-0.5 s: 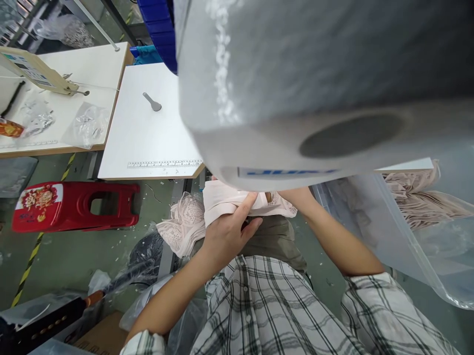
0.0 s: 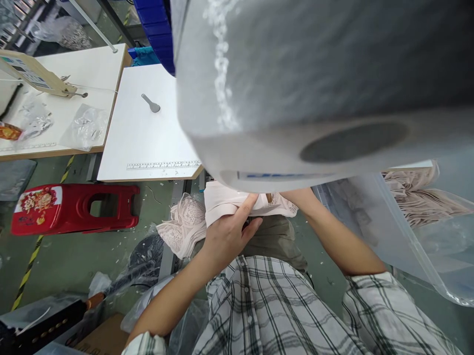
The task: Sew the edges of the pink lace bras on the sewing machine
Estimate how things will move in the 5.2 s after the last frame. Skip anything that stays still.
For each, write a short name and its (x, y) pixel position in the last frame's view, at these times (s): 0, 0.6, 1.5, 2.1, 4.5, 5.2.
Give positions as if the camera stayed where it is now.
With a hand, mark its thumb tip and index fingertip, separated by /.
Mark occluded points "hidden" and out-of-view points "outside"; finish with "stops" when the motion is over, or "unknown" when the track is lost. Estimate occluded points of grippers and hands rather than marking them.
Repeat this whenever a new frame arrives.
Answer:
pink lace bra: (236, 202) (242, 205) (248, 205) (275, 224) (291, 271) (262, 204)
left hand: (257, 217)/(252, 195) (256, 221)/(252, 196) (259, 221)/(265, 196) (299, 267)/(292, 230) (244, 236)/(249, 222) (248, 216)/(252, 200)

